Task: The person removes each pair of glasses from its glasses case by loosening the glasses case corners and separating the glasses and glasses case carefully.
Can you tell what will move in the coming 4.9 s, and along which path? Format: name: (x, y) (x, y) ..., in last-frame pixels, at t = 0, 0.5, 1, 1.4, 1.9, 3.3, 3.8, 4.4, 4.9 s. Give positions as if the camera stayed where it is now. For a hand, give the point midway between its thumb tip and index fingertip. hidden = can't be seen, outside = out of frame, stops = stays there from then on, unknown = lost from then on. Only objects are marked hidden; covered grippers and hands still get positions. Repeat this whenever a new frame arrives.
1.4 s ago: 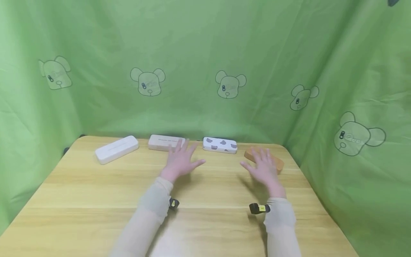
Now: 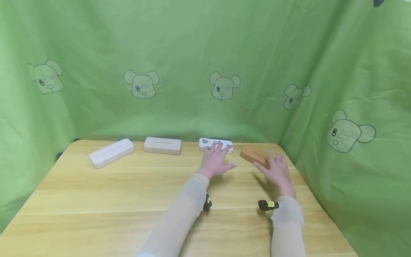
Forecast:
left hand: (243, 154) (249, 157) (254, 158) unknown

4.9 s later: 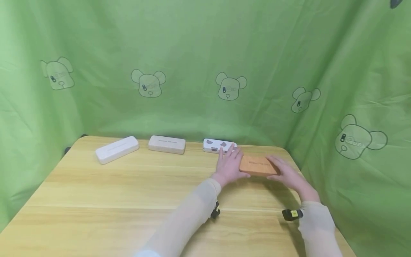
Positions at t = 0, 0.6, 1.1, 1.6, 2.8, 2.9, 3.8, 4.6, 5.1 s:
orange glasses case: (259, 165) (261, 172) (261, 178) stops
left hand: (256, 162) (257, 170) (257, 176) (257, 179) stops
right hand: (276, 166) (277, 172) (277, 178) (277, 180) (273, 181) (272, 180) (271, 179) (273, 176) (274, 174)

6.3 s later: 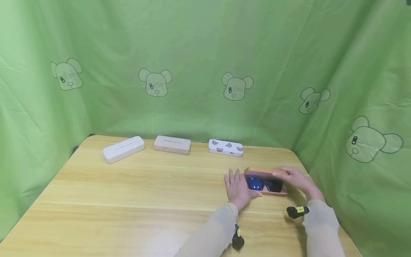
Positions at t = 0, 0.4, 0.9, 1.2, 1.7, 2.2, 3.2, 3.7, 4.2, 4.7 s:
right hand: (283, 171) (282, 167) (286, 166) (287, 168) (284, 176) (279, 180) stops

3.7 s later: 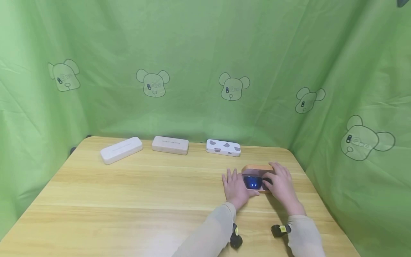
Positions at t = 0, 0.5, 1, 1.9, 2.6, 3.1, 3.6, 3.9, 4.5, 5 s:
black sunglasses with blue lenses: (262, 183) (262, 182) (265, 180) (269, 180) (274, 184) (275, 191) (274, 197) (273, 200) (271, 202) (270, 202)
right hand: (273, 180) (273, 179) (275, 178) (280, 177) (284, 180) (285, 187) (283, 192) (282, 195) (281, 198) (280, 198)

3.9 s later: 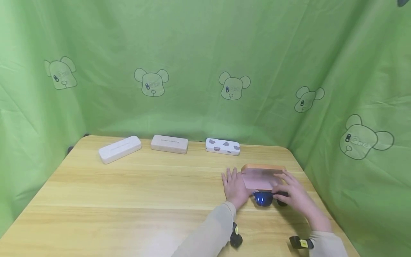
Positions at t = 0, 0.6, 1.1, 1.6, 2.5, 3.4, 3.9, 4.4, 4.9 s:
right hand: (282, 194) (280, 197) (280, 197) (280, 194) (280, 178) (276, 163) (274, 160) (273, 163) (273, 164)

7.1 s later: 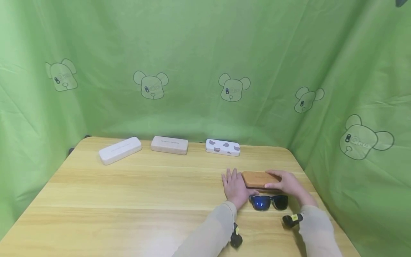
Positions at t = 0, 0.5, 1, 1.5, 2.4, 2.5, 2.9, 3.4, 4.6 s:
left hand: (259, 182) (259, 182) (259, 182) (258, 181) (241, 174) (239, 173) (227, 163) (220, 152) (220, 146)
right hand: (274, 177) (273, 179) (273, 179) (273, 179) (269, 169) (267, 167) (259, 157) (250, 149) (243, 147)

